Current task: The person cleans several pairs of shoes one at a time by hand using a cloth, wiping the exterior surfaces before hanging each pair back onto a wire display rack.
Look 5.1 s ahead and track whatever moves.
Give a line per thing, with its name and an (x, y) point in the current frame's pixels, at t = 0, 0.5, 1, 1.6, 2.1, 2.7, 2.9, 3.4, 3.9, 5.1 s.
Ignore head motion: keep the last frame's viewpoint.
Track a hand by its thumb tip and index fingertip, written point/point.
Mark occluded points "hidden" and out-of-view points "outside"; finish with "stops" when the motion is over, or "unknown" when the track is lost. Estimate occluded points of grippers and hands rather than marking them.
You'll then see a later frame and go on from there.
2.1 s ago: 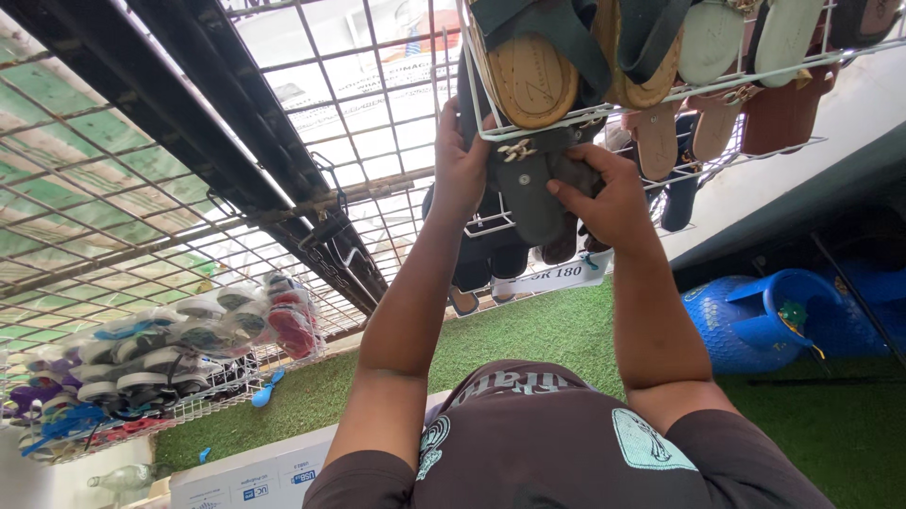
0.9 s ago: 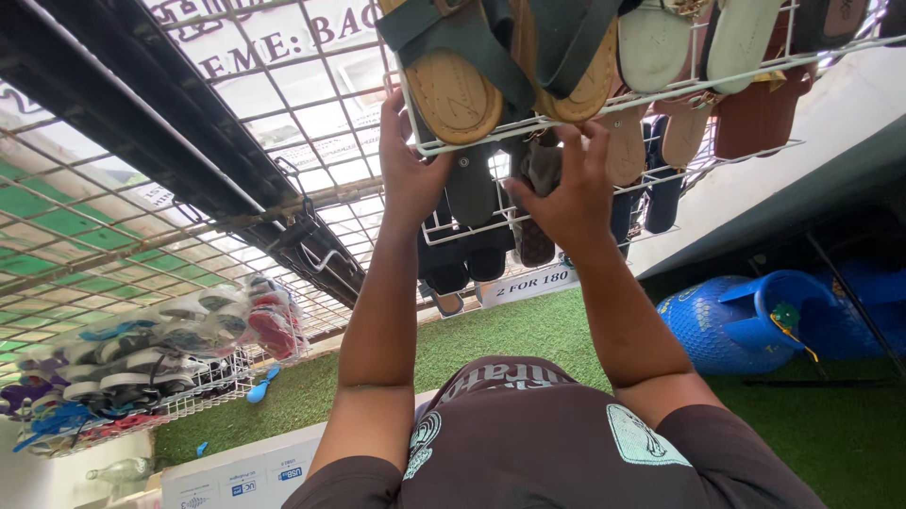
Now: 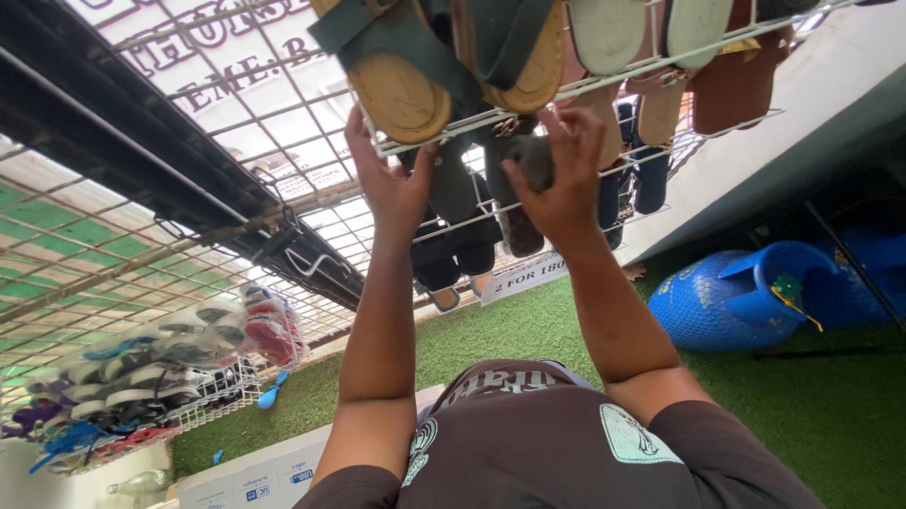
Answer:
gray cleaning cloth: (531, 160) (603, 134) (662, 130) (740, 209) (634, 241) (579, 243) (564, 289) (550, 315) (641, 304) (706, 279)
pink sandal with gold chain: (597, 110) (597, 110) (597, 110) (639, 213) (594, 242) (566, 303) (550, 318) (545, 327) (585, 330) (626, 325)
left hand: (433, 142)/(367, 98) (602, 178)/(596, 144) (609, 156)/(572, 119) (632, 196)/(651, 164) (570, 240)/(602, 211) (542, 274)/(563, 238) (521, 283)/(542, 252) (521, 313)/(527, 265) (555, 310)/(590, 281) (609, 300)/(632, 282)
right hand: (505, 170)/(540, 114) (570, 162)/(614, 94) (628, 159)/(654, 111) (709, 229)/(722, 187) (638, 285)/(634, 251) (581, 267)/(585, 231) (559, 323)/(563, 303) (554, 338)/(554, 308) (653, 324)/(643, 293) (698, 302)/(688, 283)

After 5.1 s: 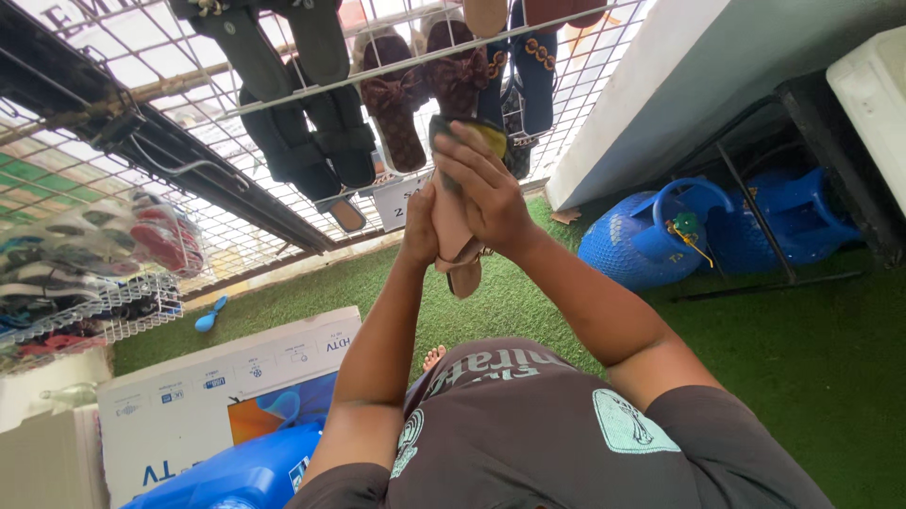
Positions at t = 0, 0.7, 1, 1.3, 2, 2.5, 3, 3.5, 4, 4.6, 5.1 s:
gray cleaning cloth: (464, 147) (501, 153) (479, 169) (487, 216) (486, 227) (485, 228) (491, 229) (470, 250) (560, 232) (496, 138) (481, 143)
pink sandal with gold chain: (454, 219) (474, 231) (457, 211) (456, 204) (438, 174) (456, 167) (469, 160) (443, 172) (435, 177) (479, 217) (462, 221)
left hand: (423, 187)/(458, 176) (434, 181)/(472, 170) (414, 170)/(454, 154) (410, 169)/(465, 149) (384, 159)/(433, 129) (401, 150)/(444, 123) (424, 145)/(447, 120) (386, 144)/(446, 117) (382, 144)/(438, 117) (442, 165)/(490, 157) (435, 171)/(475, 170)
right hand: (464, 173)/(440, 147) (517, 186)/(493, 165) (485, 202)/(477, 155) (522, 222)/(495, 196) (492, 260)/(472, 225) (478, 221)/(471, 181) (456, 236)/(463, 179) (465, 283)/(450, 237) (556, 233)/(555, 210) (502, 173)/(500, 114) (487, 201)/(474, 161)

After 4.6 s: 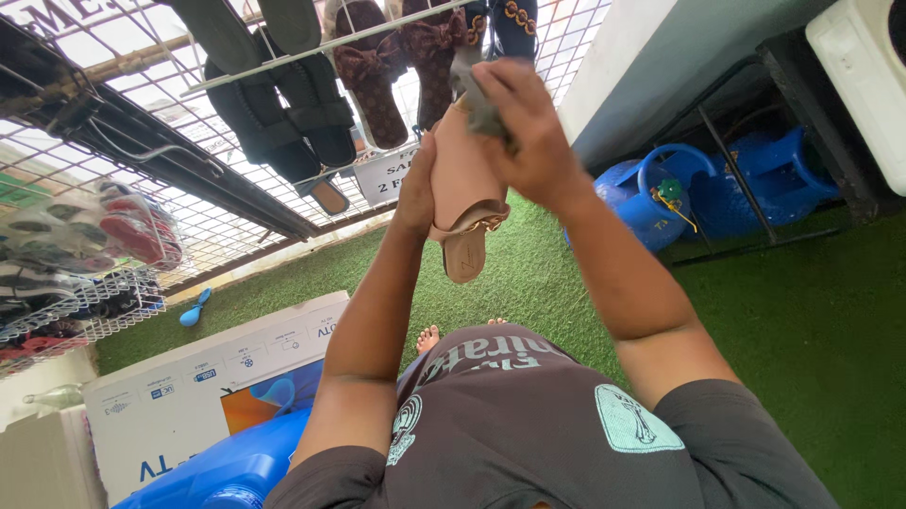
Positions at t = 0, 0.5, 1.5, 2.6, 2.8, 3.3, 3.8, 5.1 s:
gray cleaning cloth: (478, 99) (463, 106) (514, 195) (529, 226) (558, 175) (547, 199) (496, 160) (457, 70)
pink sandal with gold chain: (464, 187) (448, 191) (447, 164) (453, 137) (474, 139) (484, 152) (449, 131) outside
left hand: (423, 133)/(472, 123) (417, 140)/(458, 138) (388, 127)/(441, 91) (396, 108)/(447, 77) (419, 105)/(477, 79) (443, 120)/(473, 98) (411, 78)/(441, 62) outside
right hand: (487, 137)/(482, 73) (472, 169)/(457, 126) (520, 198)/(496, 184) (519, 237)/(513, 216) (536, 194)/(548, 147) (541, 205)/(537, 180) (486, 183)/(478, 164) (430, 54)/(433, 47)

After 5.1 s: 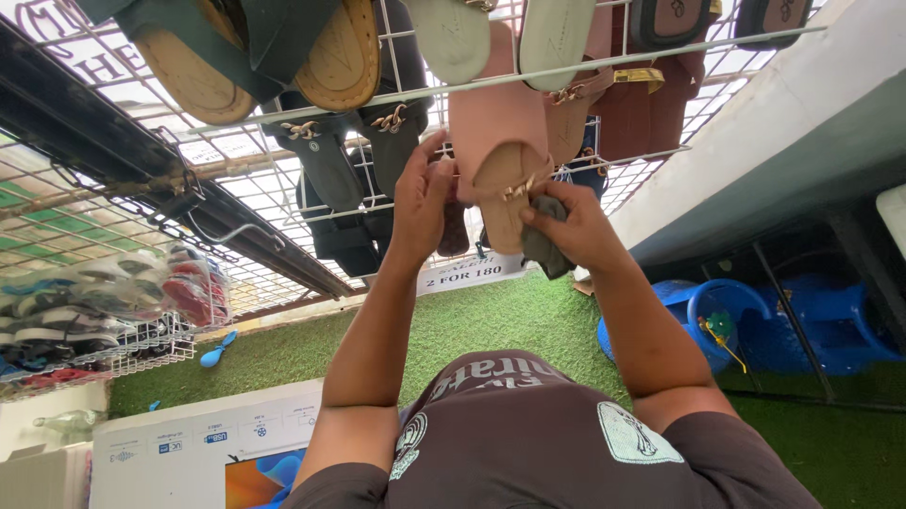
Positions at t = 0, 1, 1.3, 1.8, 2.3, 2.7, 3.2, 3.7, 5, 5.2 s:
gray cleaning cloth: (545, 236) (507, 137) (579, 133) (561, 136) (584, 141) (616, 238) (741, 223) (593, 256) (590, 392) (658, 346)
pink sandal with gold chain: (501, 144) (477, 111) (482, 110) (470, 104) (476, 102) (464, 110) (464, 110) (464, 110) hidden hidden
pink sandal with gold chain: (569, 102) (569, 102) (569, 102) (559, 94) (570, 92) (582, 149) (573, 230) (567, 304) (573, 409) (610, 420)
left hand: (440, 165)/(454, 141) (472, 154)/(478, 101) (474, 147)/(482, 113) (506, 149)/(523, 112) (517, 144)/(520, 104) (550, 176)/(526, 129) (538, 208)/(603, 178) (547, 263)/(574, 231) (557, 405)/(571, 353) (587, 418)/(642, 384)
right hand: (522, 219)/(524, 210) (496, 142)/(499, 129) (559, 137)/(563, 115) (525, 153)/(602, 67) (562, 147)/(609, 75) (593, 242)/(642, 184) (723, 218)/(738, 199) (580, 297)/(580, 252) (589, 413)/(585, 373) (688, 340)/(643, 316)

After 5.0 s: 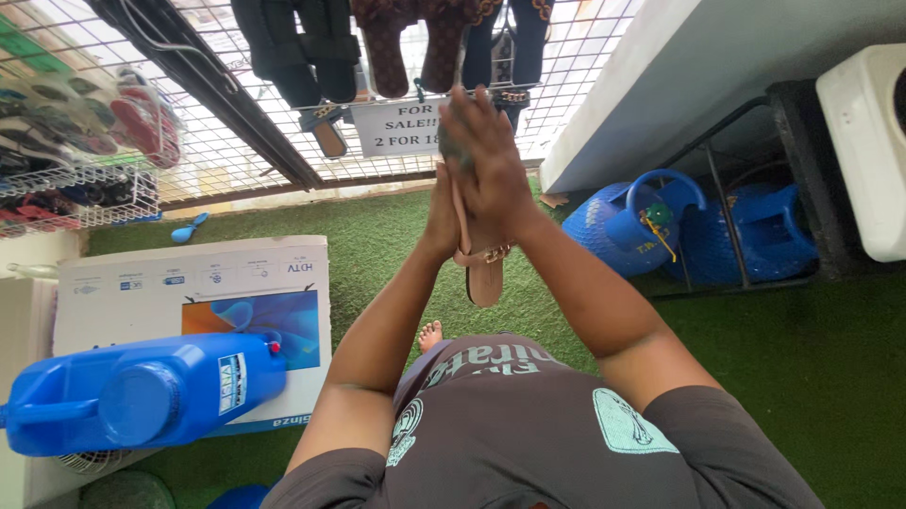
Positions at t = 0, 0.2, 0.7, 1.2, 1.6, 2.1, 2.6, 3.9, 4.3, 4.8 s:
gray cleaning cloth: (454, 137) (528, 112) (518, 171) (510, 213) (510, 183) (460, 183) (460, 180) (503, 201) (523, 237) (484, 132)
pink sandal with gold chain: (474, 219) (504, 217) (485, 182) (474, 164) (480, 144) (456, 133) (451, 137) (451, 147) (436, 150) (475, 188)
left hand: (435, 167)/(464, 143) (452, 166)/(509, 145) (427, 140)/(490, 119) (418, 126)/(489, 123) (434, 122)/(476, 103) (398, 102)/(470, 91) (394, 119)/(461, 99) (385, 125)/(437, 87) (364, 133)/(427, 96) (439, 148)/(480, 123)
right hand: (455, 161)/(449, 114) (548, 94)/(521, 90) (511, 208)/(507, 168) (506, 245)/(491, 220) (493, 206)/(502, 155) (452, 205)/(465, 190) (441, 207)/(465, 202) (501, 215)/(488, 170) (528, 240)/(509, 205) (485, 166)/(486, 123)

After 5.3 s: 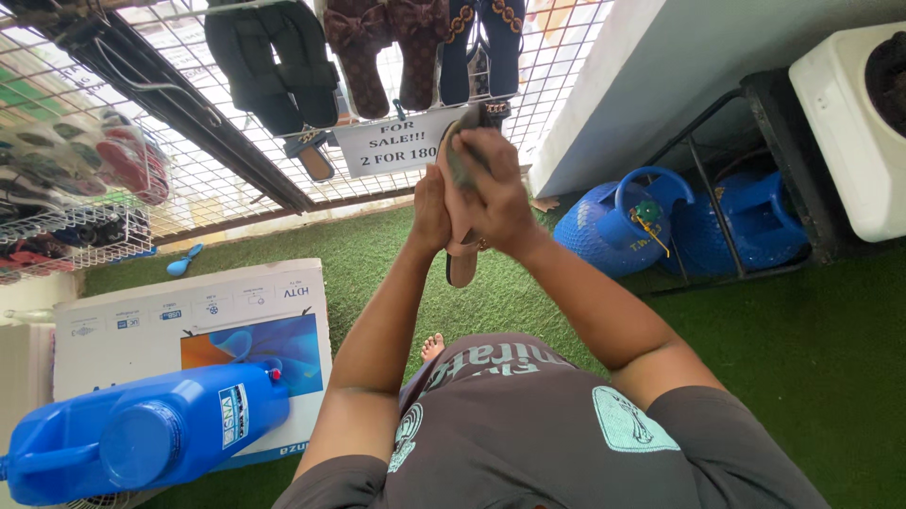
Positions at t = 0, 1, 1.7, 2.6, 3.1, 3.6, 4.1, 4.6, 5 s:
gray cleaning cloth: (463, 148) (423, 118) (373, 163) (428, 137) (528, 104) (505, 35) outside outside outside
pink sandal with gold chain: (459, 205) (421, 188) (391, 195) (403, 144) (432, 16) outside outside outside outside
left hand: (426, 166)/(465, 148) (393, 146)/(443, 154) (354, 141)/(387, 126) (355, 103)/(393, 73) outside outside outside outside outside
right hand: (462, 174)/(459, 135) (418, 116)/(422, 76) (393, 166)/(379, 125) (434, 130)/(422, 82) (518, 91)/(500, 77) (497, 16)/(491, 2) outside outside outside

